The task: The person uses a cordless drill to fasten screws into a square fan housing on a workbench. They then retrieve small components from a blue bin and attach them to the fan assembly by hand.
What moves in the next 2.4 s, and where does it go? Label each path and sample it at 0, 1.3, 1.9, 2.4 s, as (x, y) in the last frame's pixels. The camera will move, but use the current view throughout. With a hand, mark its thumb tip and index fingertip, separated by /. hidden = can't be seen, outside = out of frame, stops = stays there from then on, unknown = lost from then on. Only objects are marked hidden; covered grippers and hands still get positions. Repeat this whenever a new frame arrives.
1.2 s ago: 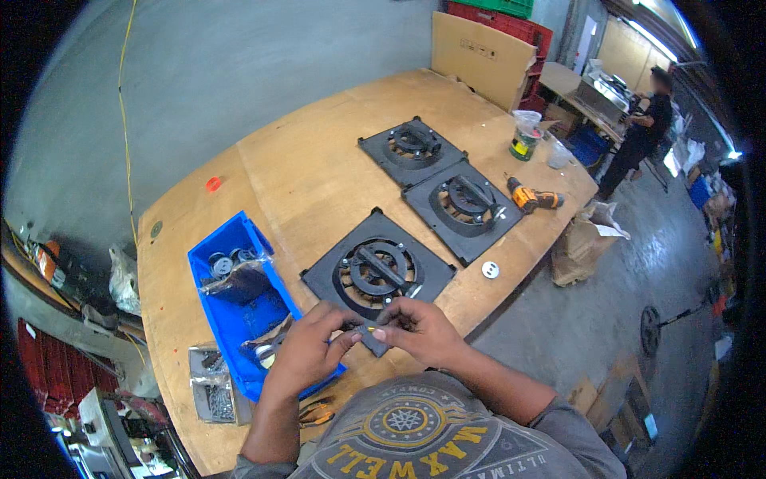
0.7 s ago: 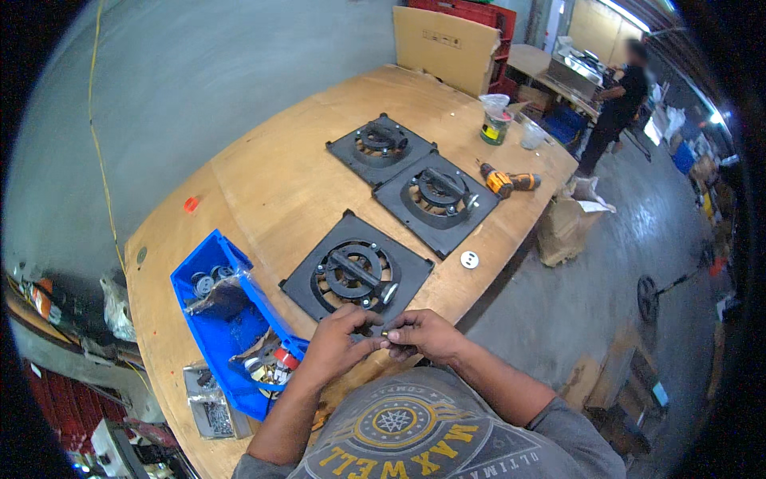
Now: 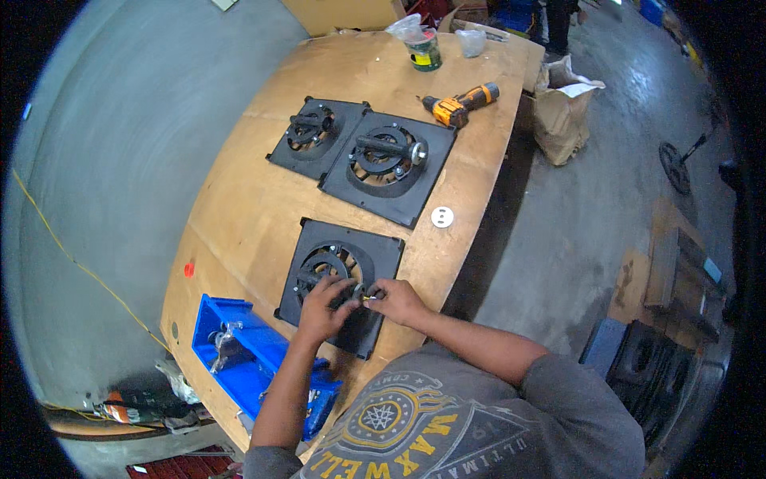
small brass fitting: (366, 298) (356, 292) (378, 284) (383, 280)
left hand: (356, 306)/(351, 279) (357, 314)/(353, 281) (366, 313)/(351, 283) (390, 389)/(382, 381)
right hand: (366, 304)/(373, 293) (357, 286)/(359, 287) (381, 289)/(385, 287) (380, 276)/(388, 283)

